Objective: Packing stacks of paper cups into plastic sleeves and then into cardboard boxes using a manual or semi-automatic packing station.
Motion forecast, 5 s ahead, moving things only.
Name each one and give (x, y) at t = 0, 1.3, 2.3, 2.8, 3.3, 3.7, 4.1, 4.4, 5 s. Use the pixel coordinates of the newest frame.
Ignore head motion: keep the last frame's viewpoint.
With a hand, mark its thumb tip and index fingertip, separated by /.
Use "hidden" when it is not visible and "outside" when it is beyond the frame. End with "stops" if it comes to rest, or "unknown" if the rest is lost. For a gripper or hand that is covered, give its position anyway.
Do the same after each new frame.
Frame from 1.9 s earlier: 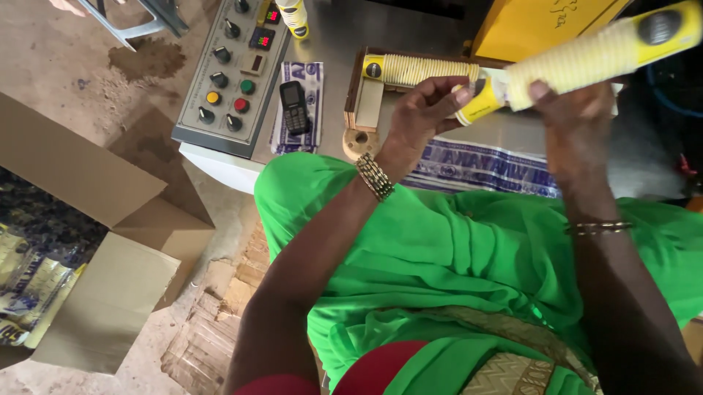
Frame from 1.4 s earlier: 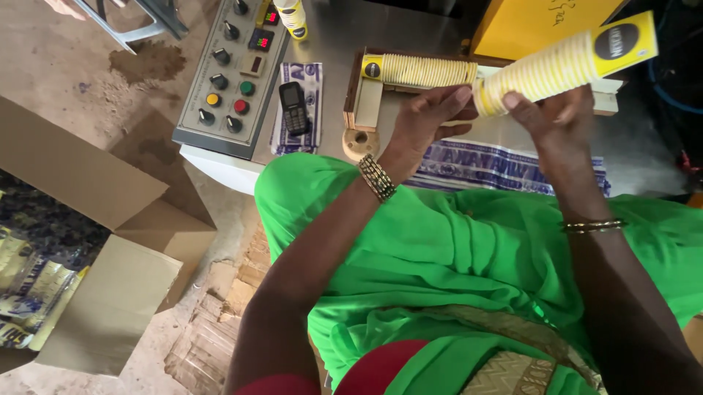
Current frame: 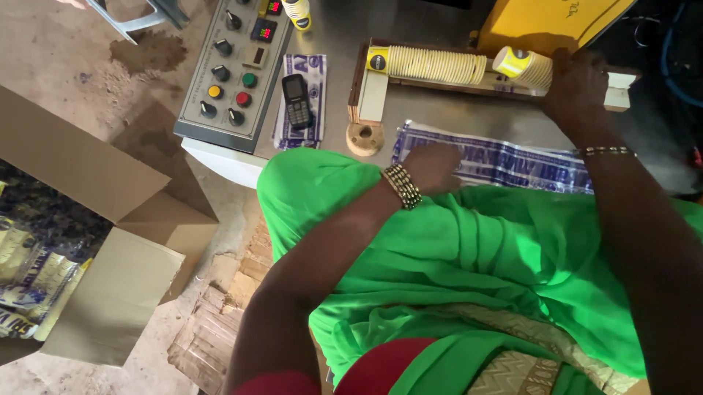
short stack of yellow paper cups: (527, 68) (551, 71) (556, 80) (553, 80) (543, 81) (550, 79) (576, 80) stops
left hand: (457, 185)/(451, 168) (457, 180)/(451, 165) (451, 175)/(442, 164) (428, 156)/(428, 151) (426, 153)/(425, 150) (425, 151)/(425, 150) (438, 139)/(440, 127) (457, 132)/(462, 97) (486, 135)/(468, 143)
right hand: (541, 90)/(558, 59) (518, 84)/(529, 61) (532, 85)/(528, 67) (531, 80)/(529, 72) (527, 82)/(530, 79) (539, 76)/(542, 70) (506, 81)/(512, 73) (477, 123)/(475, 118) (490, 107)/(486, 103)

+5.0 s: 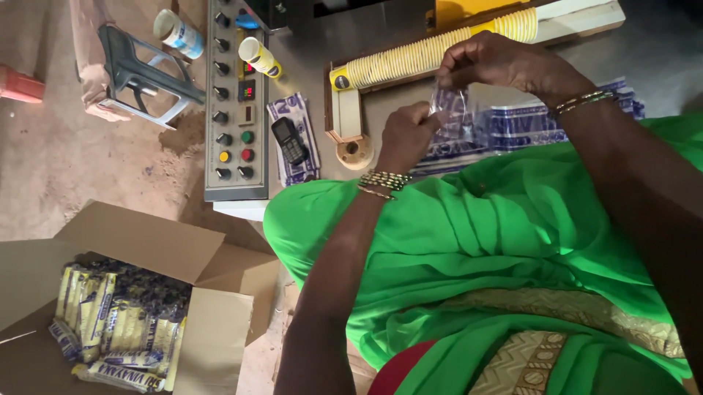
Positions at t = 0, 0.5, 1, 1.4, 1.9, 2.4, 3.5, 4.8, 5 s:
long stack of yellow paper cups: (401, 61) (401, 61) (401, 61) (401, 61) (401, 61) (401, 61) (401, 61) (469, 177) (497, 221)
clear plastic sleeve with purple print: (489, 123) (484, 123) (483, 124) (485, 124) (484, 130) (490, 119) (372, 69) (421, 120) (503, 118)
left hand: (448, 114)/(437, 127) (447, 109)/(428, 126) (446, 98)/(428, 127) (453, 98)/(446, 121) (429, 94)/(423, 86) (435, 103)/(437, 90) (268, 76)/(267, 65) (389, 64)/(392, 54) (487, 89)/(485, 80)
right hand: (444, 86)/(441, 83) (440, 80)/(446, 81) (438, 77)/(434, 69) (434, 87)/(432, 80) (426, 93)/(432, 83) (463, 80)/(476, 70) (511, 92)/(518, 88) (481, 175)/(482, 149) (485, 114)/(474, 101)

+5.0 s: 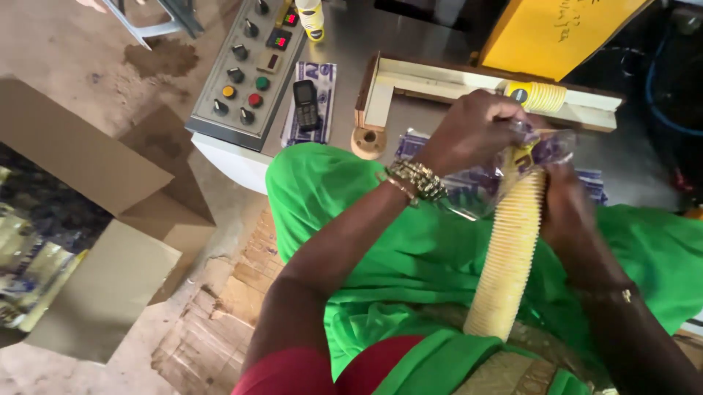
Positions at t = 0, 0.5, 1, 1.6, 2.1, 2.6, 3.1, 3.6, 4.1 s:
long stack of yellow paper cups: (512, 241) (559, 228) (535, 240) (579, 225) (550, 214) (570, 190) (628, 83) (518, 129) (500, 153)
clear plastic sleeve with purple print: (511, 170) (502, 125) (515, 160) (537, 211) (536, 219) (568, 180) (578, 85) (512, 95) (490, 143)
left hand: (530, 136)/(526, 130) (497, 106)/(507, 89) (486, 230)/(541, 199) (538, 225)/(566, 186) (570, 262)/(592, 144) (576, 233)/(590, 164) (524, 106)/(552, 79) (510, 94)/(519, 70) (487, 144)/(497, 130)
right hand: (525, 154)/(508, 144) (537, 147)/(554, 93) (544, 220)/(553, 213) (538, 274)/(549, 228) (621, 242)/(618, 222) unknown

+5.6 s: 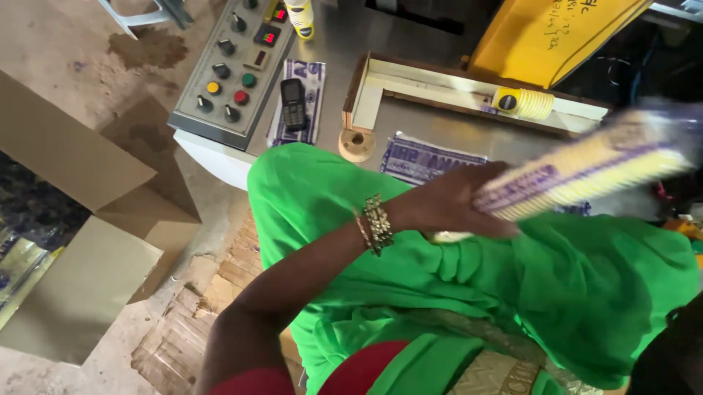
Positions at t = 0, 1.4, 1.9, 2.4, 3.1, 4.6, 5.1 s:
long stack of yellow paper cups: (571, 173) (545, 32) (508, 38) (498, 26) outside (528, 7) outside
clear plastic sleeve with purple print: (571, 173) (545, 32) (508, 38) (498, 26) outside (528, 7) outside
long stack of yellow paper cups: hidden hidden hidden hidden (501, 82) (439, 81) (439, 81)
left hand: (510, 234)/(517, 174) (435, 117)/(431, 121) (435, 130)/(428, 129) (438, 127)/(432, 131) (369, 70)/(352, 63) (408, 104)/(398, 95) (289, 109)/(270, 85)
right hand: (670, 121)/(676, 119) outside unknown

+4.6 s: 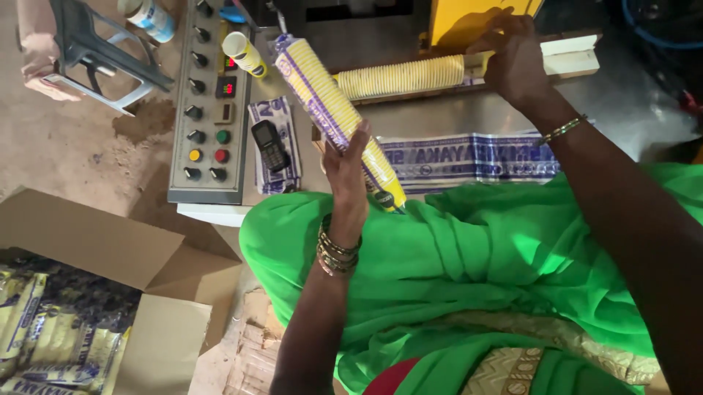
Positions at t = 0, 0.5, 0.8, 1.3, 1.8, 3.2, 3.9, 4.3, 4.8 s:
long stack of yellow paper cups: (339, 123) (193, 186) outside outside outside hidden hidden hidden hidden
clear plastic sleeve with purple print: (339, 123) (193, 186) outside outside outside hidden hidden hidden hidden
small stack of a few yellow paper cups: (490, 66) (503, 65) (499, 59) (493, 65) (476, 63) (468, 67) stops
clear plastic sleeve with purple print: (472, 159) (472, 159) (472, 159) (472, 159) (472, 159) (459, 161) (440, 164) (431, 151) (408, 108)
left hand: (364, 129)/(355, 120) (251, 177)/(220, 169) outside/(1, 240) (380, 153)/(375, 151) (384, 146)/(384, 136) (389, 148)/(385, 138) (403, 127)/(399, 116) (399, 123)/(391, 124) (360, 70)/(364, 77)
right hand: (496, 58)/(477, 55) (495, 53)/(491, 57) (487, 56)/(485, 53) (480, 60)/(481, 60) (464, 61)/(469, 71) (461, 64)/(459, 66) (407, 123)/(411, 117) (424, 111)/(423, 106) (479, 144)/(478, 144)

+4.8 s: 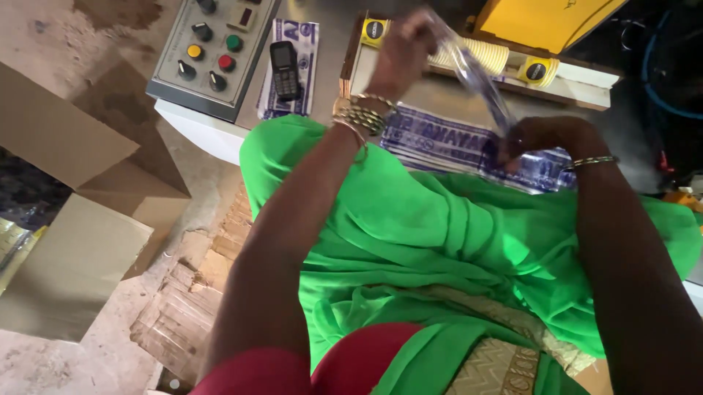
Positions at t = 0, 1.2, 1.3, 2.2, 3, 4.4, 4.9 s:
clear plastic sleeve with purple print: (483, 90) (478, 101) (475, 103) (477, 95) (485, 112) (471, 91) (467, 92)
left hand: (448, 34)/(446, 44) (481, 71)/(457, 72) (476, 76)/(465, 57) (473, 102)/(482, 79) (473, 98)/(478, 96) (482, 72)/(457, 69) (467, 64)/(455, 66)
right hand: (504, 154)/(500, 153) (485, 68)/(487, 60) (480, 72)/(480, 61) (485, 64)/(495, 72) (473, 128)/(481, 91) (481, 83)/(477, 84) (474, 86)/(482, 92)

